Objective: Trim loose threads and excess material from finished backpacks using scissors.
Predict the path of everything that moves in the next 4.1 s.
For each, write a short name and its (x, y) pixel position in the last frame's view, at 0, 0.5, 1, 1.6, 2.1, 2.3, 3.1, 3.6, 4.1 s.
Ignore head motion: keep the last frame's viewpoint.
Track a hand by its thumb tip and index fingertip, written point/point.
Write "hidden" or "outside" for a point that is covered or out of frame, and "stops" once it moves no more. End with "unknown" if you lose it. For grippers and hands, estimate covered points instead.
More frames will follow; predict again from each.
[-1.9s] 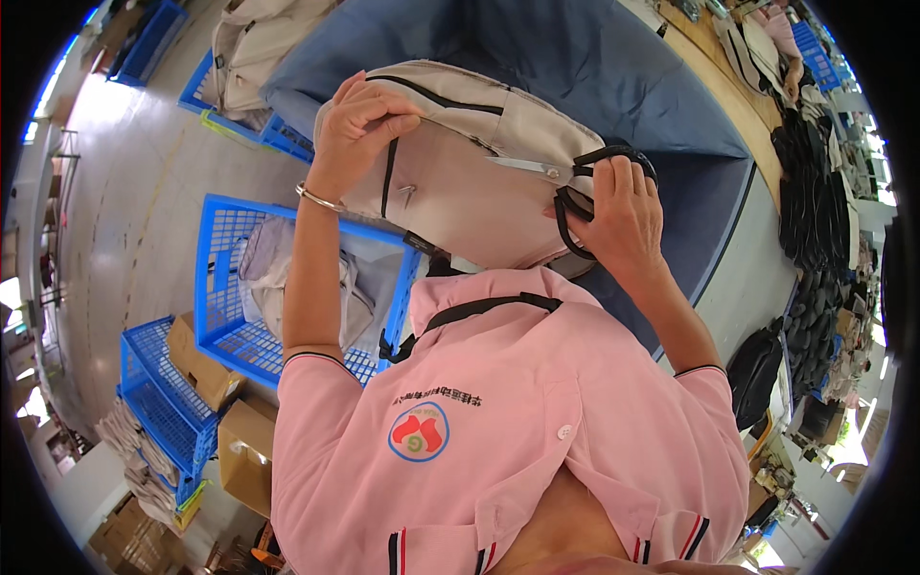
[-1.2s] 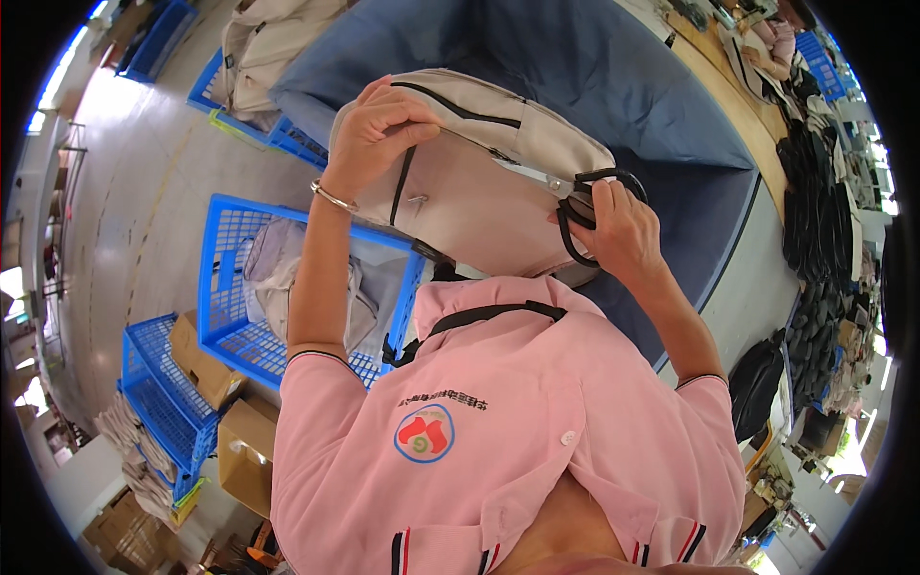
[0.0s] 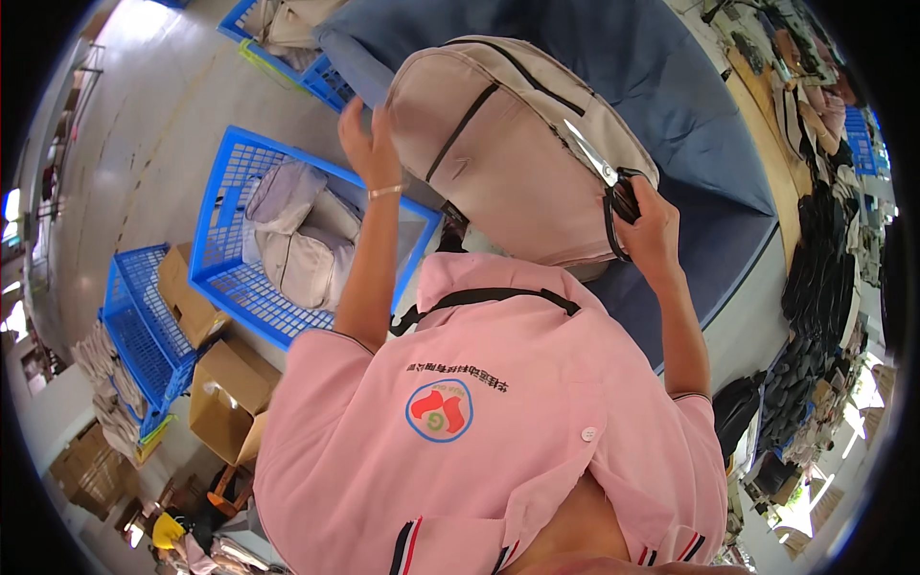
black-handled scissors: (611, 180) (619, 206) (646, 200) (616, 207) (596, 199) (588, 171) (579, 160) (573, 163) (569, 158)
beige backpack: (517, 151) (506, 142) (493, 93) (489, 181) (482, 171) (487, 171) (480, 172) (475, 170) (473, 173)
left hand: (384, 109)/(368, 101) (422, 187)/(427, 181) (366, 122)/(382, 108) (483, 276)/(479, 280) (435, 236)/(437, 255) (436, 236)/(437, 255) (435, 244)/(440, 247) (436, 242)/(442, 243) (449, 255)/(453, 250)
right hand: (607, 207)/(629, 197) (596, 219)/(624, 216) (621, 200)/(610, 202) (586, 223)/(601, 223) (579, 212)/(600, 219) (570, 184)/(603, 184) (561, 179)/(598, 175) (556, 180)/(590, 186) (554, 174)/(587, 180)

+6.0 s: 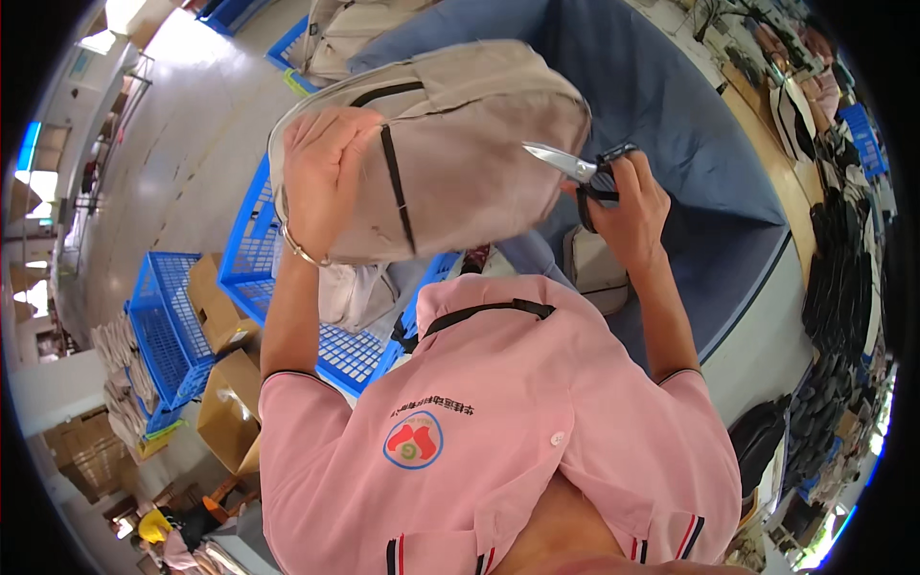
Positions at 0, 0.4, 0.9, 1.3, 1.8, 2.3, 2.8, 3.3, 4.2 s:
black-handled scissors: (586, 171) (587, 144) (547, 126) (548, 132) (609, 164) (618, 284) (579, 241) (586, 242) (711, 96)
beige backpack: (438, 151) (462, 178) (469, 175) (465, 174) (336, 219) (309, 247) stops
beige backpack: (595, 269) (595, 269) (595, 269) (595, 269) (595, 269) (595, 269) (595, 269) (608, 208) (578, 72)
left hand: (376, 135)/(381, 128) (426, 104)/(430, 98) (440, 101)/(446, 97) (433, 105)/(440, 101) (244, 242)/(243, 234) (371, 176)/(360, 167) (434, 135)/(429, 137) (427, 137)/(423, 139) (465, 81)/(440, 45)
right hand: (568, 181)/(607, 167) (579, 171)/(609, 139) (554, 151)/(572, 121) (549, 154)/(570, 133) (598, 175)/(608, 186) (606, 287)/(614, 297) (572, 244)/(579, 251) (582, 251)/(589, 253) (677, 100)/(675, 104)

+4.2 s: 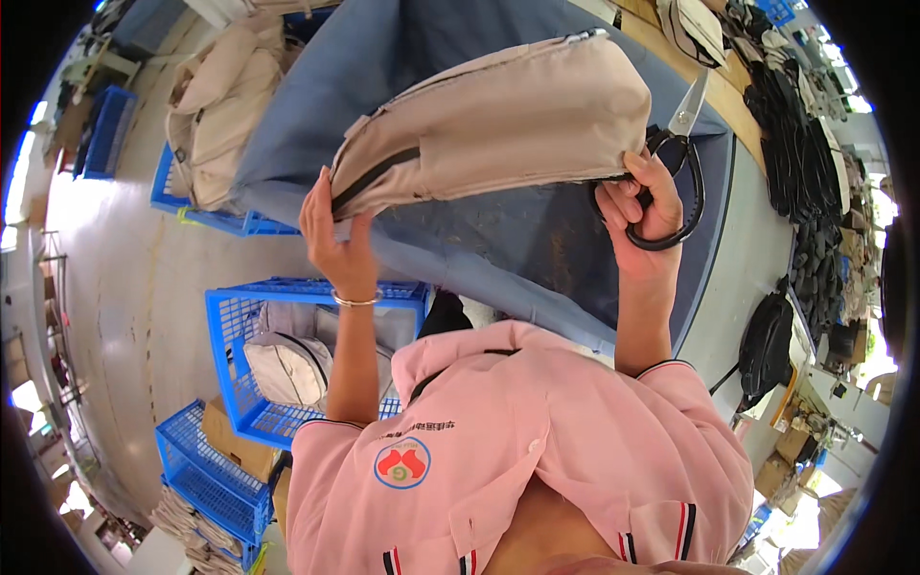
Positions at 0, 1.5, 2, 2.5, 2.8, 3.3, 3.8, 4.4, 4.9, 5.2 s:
black-handled scissors: (676, 138) (555, 235) (549, 232) (506, 224) (523, 178) (555, 166) (530, 200) (523, 220) (517, 212) (510, 202)
beige backpack: (489, 122) (437, 258) (431, 258) (457, 274) (456, 261) (405, 236) (441, 275) stops
left hand: (371, 202)/(322, 176) (427, 252)/(421, 245) (426, 252)/(421, 247) (409, 275)/(390, 267) (380, 319)/(381, 311) (280, 270)/(278, 263) (328, 230)/(325, 231) (334, 232)/(332, 231) (336, 232)/(334, 232) (345, 258)/(327, 257)
right hand: (636, 156)/(633, 161) (553, 273)/(577, 232) (552, 265)/(580, 235) (514, 244)/(513, 219) (517, 209)/(531, 192) (535, 207)/(541, 190) (523, 227)/(533, 219) (518, 250)/(552, 231) (510, 240)/(545, 232) (507, 231)/(539, 225)

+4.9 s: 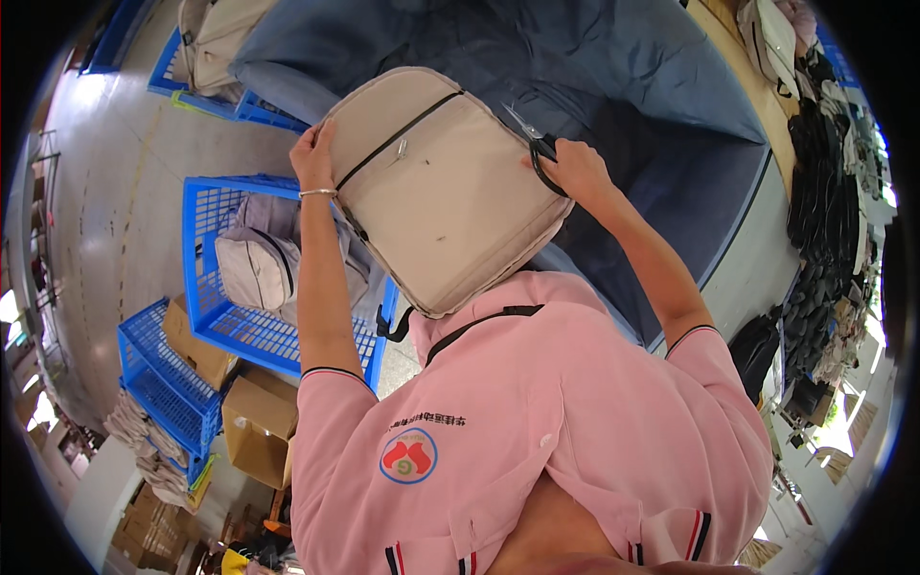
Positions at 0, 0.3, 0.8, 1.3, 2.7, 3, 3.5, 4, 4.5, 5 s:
black-handled scissors: (535, 138) (530, 126) (523, 160) (612, 139) (483, 168) (496, 207) (568, 100) (521, 205) (514, 189) (508, 181)
beige backpack: (438, 190) (440, 191) (423, 186) (389, 169) (374, 197) (365, 194) (288, 196) (394, 176) stops
left hand: (331, 123)/(329, 123) (333, 150)/(315, 147) (361, 263)/(368, 258) (321, 236)/(313, 227) (297, 207)/(297, 203) (258, 160)/(256, 140) (245, 242)/(231, 227) (484, 255)/(480, 250) (499, 244)/(500, 233) (497, 242)/(501, 230)
right hand: (520, 164)/(560, 168) (520, 154)/(555, 159) (516, 183)/(538, 188) (575, 179)/(608, 153) (505, 199)/(526, 166) (516, 221)/(522, 198) (524, 128)/(538, 121) (502, 229)/(527, 220) (499, 216)/(535, 204) (490, 204)/(524, 204)

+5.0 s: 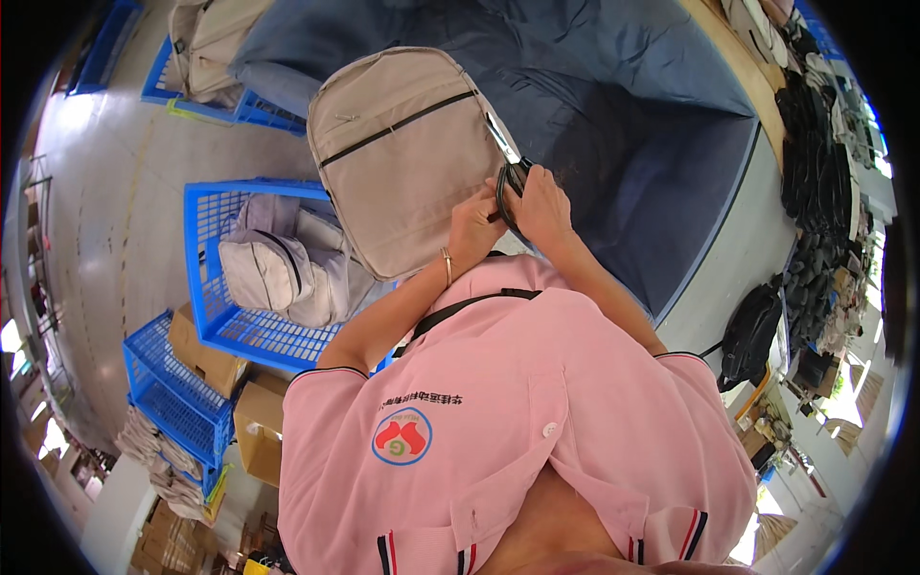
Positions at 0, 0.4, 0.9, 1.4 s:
black-handled scissors: (513, 161) (513, 161) (511, 155) (510, 142)
right hand: (498, 184)/(530, 182) (503, 185)/(530, 184) (496, 179)/(529, 181) (497, 163)/(531, 166)

